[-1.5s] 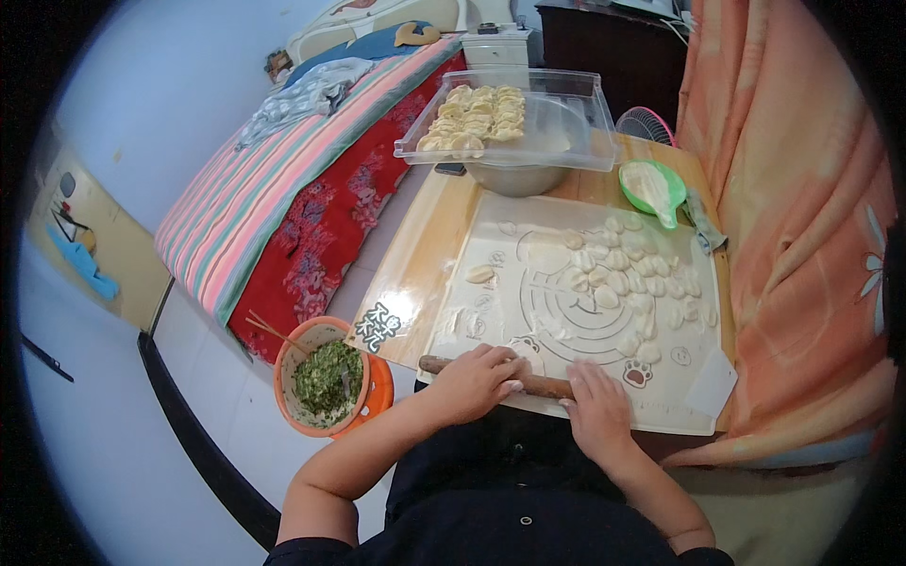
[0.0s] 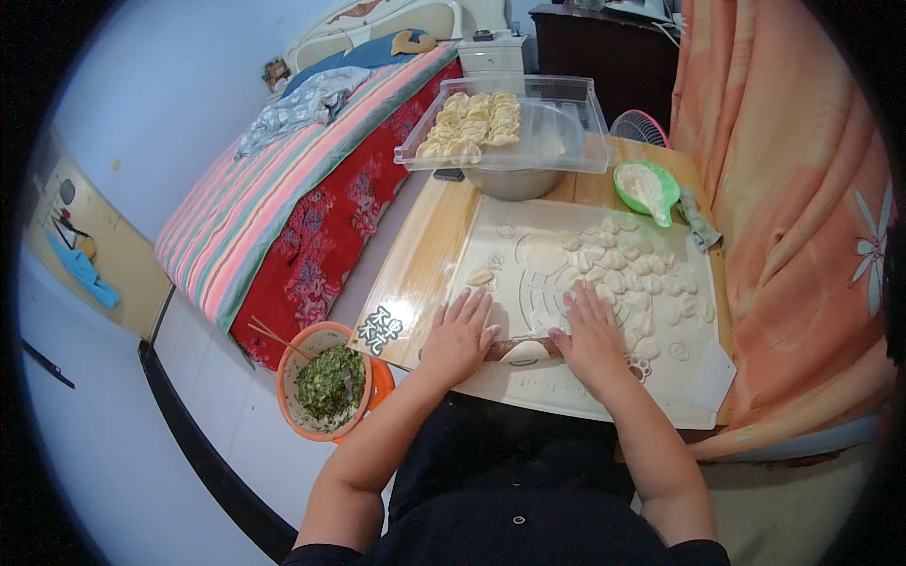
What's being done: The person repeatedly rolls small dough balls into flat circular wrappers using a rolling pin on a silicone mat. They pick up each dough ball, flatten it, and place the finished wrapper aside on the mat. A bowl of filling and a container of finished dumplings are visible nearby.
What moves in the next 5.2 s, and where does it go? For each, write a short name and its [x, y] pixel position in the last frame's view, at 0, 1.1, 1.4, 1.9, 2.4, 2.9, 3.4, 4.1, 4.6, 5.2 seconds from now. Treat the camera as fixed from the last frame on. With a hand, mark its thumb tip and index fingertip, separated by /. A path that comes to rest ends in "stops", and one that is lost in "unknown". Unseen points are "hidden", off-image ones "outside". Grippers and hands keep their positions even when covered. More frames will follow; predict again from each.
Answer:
wooden rolling pin: [518, 350] [544, 359] [571, 327] [553, 318] [515, 330] [507, 334] [518, 353] [523, 354] [528, 380] [520, 367]
dumpling dough piece: [525, 352] [544, 257] stops
dumpling dough piece: [480, 276] [480, 272] [488, 287] [504, 315] [521, 346] [519, 340] [523, 349] [527, 351] [544, 334] [533, 348]
left hand: [493, 335]/[490, 300] [472, 278]/[478, 265] [510, 311]/[516, 303] [528, 392]/[536, 351] [480, 308]/[464, 277] [471, 325]/[453, 291] [475, 361]/[463, 321] [525, 354]/[528, 339] [524, 340]/[537, 331] [503, 382]/[512, 349]
right hand: [551, 335]/[571, 295] [600, 375]/[602, 351] [623, 364]/[635, 340] [602, 359]/[615, 336] [549, 325]/[569, 284] [540, 319]/[558, 279] [555, 374]/[568, 324] [564, 371]/[567, 350] [576, 394]/[577, 372] [575, 391]/[571, 358]

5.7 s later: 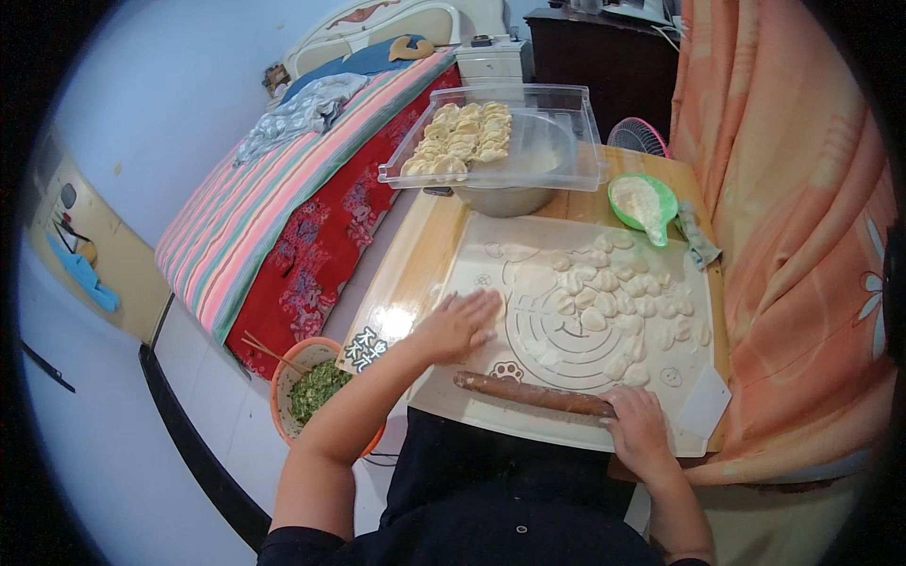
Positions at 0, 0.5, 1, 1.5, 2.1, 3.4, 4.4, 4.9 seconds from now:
wooden rolling pin: [545, 398] [578, 407] [527, 357] [503, 377] [505, 388] [487, 396] [489, 380] [503, 397]
dumpling dough piece: [507, 323] [494, 276] stops
dumpling dough piece: hidden hidden [507, 399] [505, 380] [499, 370] [495, 382] [485, 377] [494, 372]
left hand: [493, 336]/[496, 304] [529, 366]/[538, 332] [508, 413]/[508, 368] [472, 392]/[459, 345] [507, 369]/[510, 367] [489, 384]/[502, 361] [455, 374]/[448, 339] [490, 368]/[492, 356]
right hand: [609, 423]/[606, 399] [647, 436]/[645, 409] [584, 403]/[587, 376] [539, 405]/[558, 355] [550, 396]/[543, 374] [536, 418]/[533, 390] [522, 386]/[537, 346] [549, 406]/[539, 386]

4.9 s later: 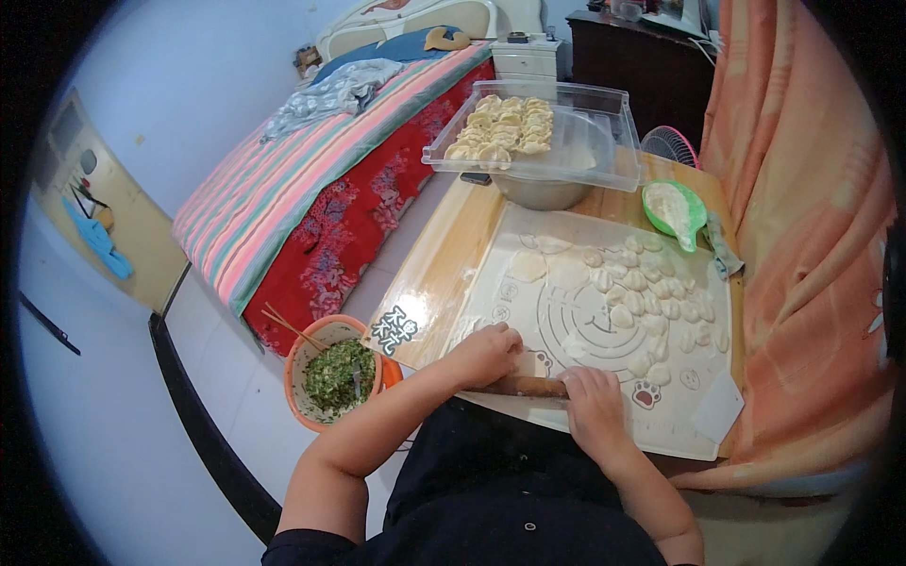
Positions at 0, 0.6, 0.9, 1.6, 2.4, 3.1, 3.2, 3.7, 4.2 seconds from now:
wooden rolling pin: [527, 386] [563, 387] [596, 384] [582, 339] [526, 380] [525, 384] [522, 375] [521, 350] [514, 382]
dumpling dough piece: [521, 361] [544, 256] [539, 259] [528, 268] stops
dumpling dough piece: hidden hidden [580, 264] [564, 306] [539, 365] [539, 367] [535, 367] [531, 355] [527, 354]
left hand: [515, 357]/[517, 346] [562, 258]/[567, 244] [580, 270]/[582, 260] [544, 410]/[559, 367] [506, 375]/[496, 330] [518, 378]/[525, 358] [507, 360]/[511, 331] [500, 333]/[493, 294] [518, 359]/[531, 330]
right hand: [571, 399]/[563, 379] [623, 408]/[620, 389] [654, 421]/[658, 396] [631, 393]/[644, 365] [560, 391]/[585, 345] [576, 402]/[574, 371] [564, 375]/[574, 337] [555, 355]/[582, 316] [566, 400]/[564, 376]

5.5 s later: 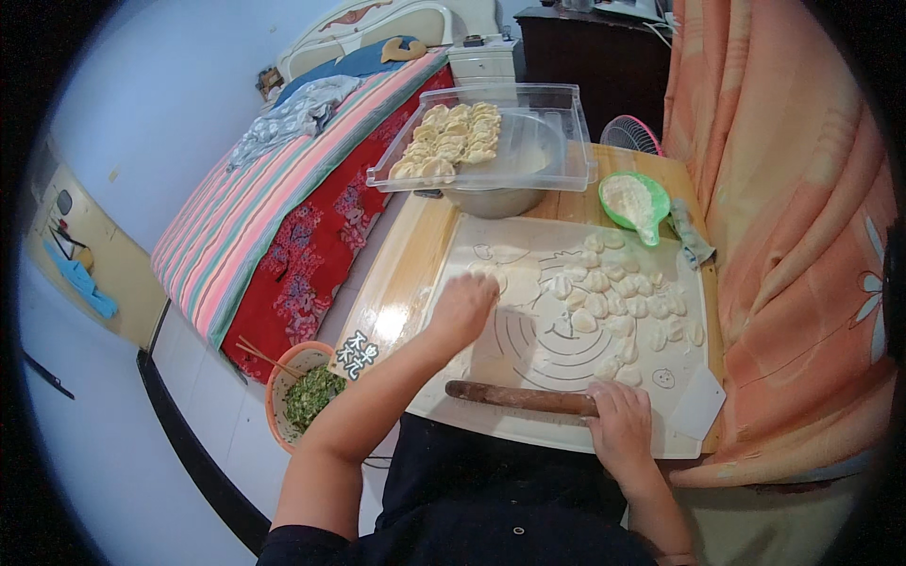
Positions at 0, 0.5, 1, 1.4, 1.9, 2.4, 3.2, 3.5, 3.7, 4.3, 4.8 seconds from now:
wooden rolling pin: [535, 400] [577, 409] [613, 346] [550, 343] [497, 363] [500, 384] [482, 391] [486, 364] [488, 407] [494, 400] [493, 362]
dumpling dough piece: hidden [541, 292] [480, 305] [494, 338] [513, 382] [515, 370] [492, 378] [494, 367] [495, 382] stops
left hand: [498, 307]/[497, 298] [542, 304]/[536, 291] [489, 311]/[486, 299] [519, 420]/[533, 375] [468, 352]/[453, 313] [474, 381]/[471, 344] [456, 400]/[453, 354] [461, 368]/[447, 326] [456, 437]/[452, 388] [471, 417]/[469, 380] [469, 376]/[460, 349]
right hand: [590, 421]/[591, 392] [632, 436]/[639, 409] [652, 409]/[663, 385] [599, 395]/[610, 372] [531, 366]/[555, 318] [544, 390]/[552, 358] [513, 418]/[535, 368] [516, 369]/[540, 325] [533, 435]/[544, 385] [543, 415]/[542, 388] [532, 397]/[541, 376]

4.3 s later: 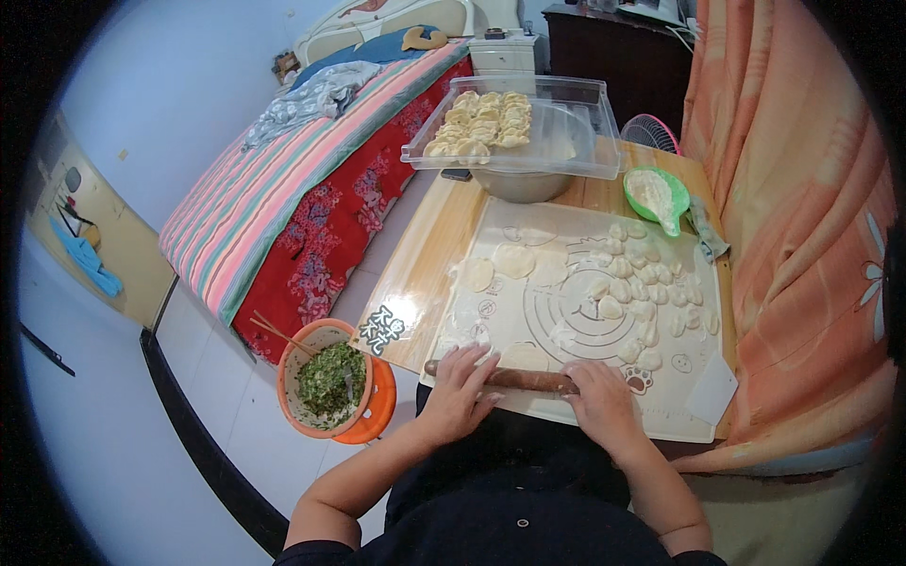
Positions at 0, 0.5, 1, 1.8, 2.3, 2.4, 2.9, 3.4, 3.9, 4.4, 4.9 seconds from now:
wooden rolling pin: [520, 379] [520, 341] [547, 306] [658, 282] [583, 303] [572, 307] [572, 314] [567, 311] [530, 332] [507, 335] [501, 350]
dumpling dough piece: [524, 359] [517, 358] [545, 339] [511, 264] stops
dumpling dough piece: hidden hidden hidden [595, 288] [525, 349] [521, 348] [506, 349] [507, 353] [508, 359] stops
left hand: [495, 396]/[497, 357] [495, 355]/[487, 327] [538, 350]/[538, 329] [587, 300]/[597, 278] [518, 357]/[528, 341] [520, 356]/[528, 341] [508, 363]/[503, 347] [502, 384]/[514, 357] [495, 384]/[501, 339] [472, 331]/[459, 299] [465, 360]/[451, 319]
right hand: [566, 396]/[567, 369] [557, 377]/[566, 357] [579, 363]/[593, 339] [674, 354]/[688, 338] [622, 371]/[633, 351] [615, 374]/[626, 353] [608, 381]/[621, 358] [605, 378]/[615, 357] [577, 378]/[585, 353] [541, 325]/[553, 287] [540, 352]/[551, 311]

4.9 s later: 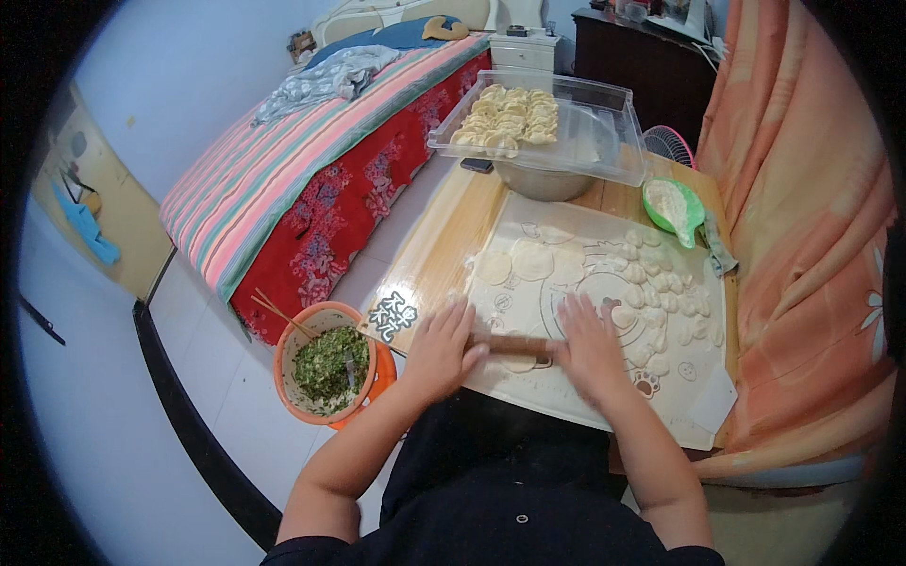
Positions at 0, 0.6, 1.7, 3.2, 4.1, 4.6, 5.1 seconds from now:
wooden rolling pin: [515, 345] [513, 372] [508, 380] [547, 335] [514, 362] [525, 385] [521, 351]
dumpling dough piece: [518, 359] [518, 354] [509, 292] stops
dumpling dough piece: hidden hidden hidden [527, 360] [511, 344] [526, 352] [519, 343]
left hand: [478, 353]/[467, 311] [516, 371]/[521, 351] [473, 407]/[471, 360] [525, 380]/[526, 330] [482, 374]/[483, 339] [529, 352]/[530, 341] [505, 349]/[512, 316]
right hand: [554, 350]/[567, 311] [563, 392]/[561, 361] [560, 394]/[557, 368] [603, 380]/[611, 353] [565, 379]/[562, 350] [580, 401]/[569, 378] [571, 368]/[573, 336]

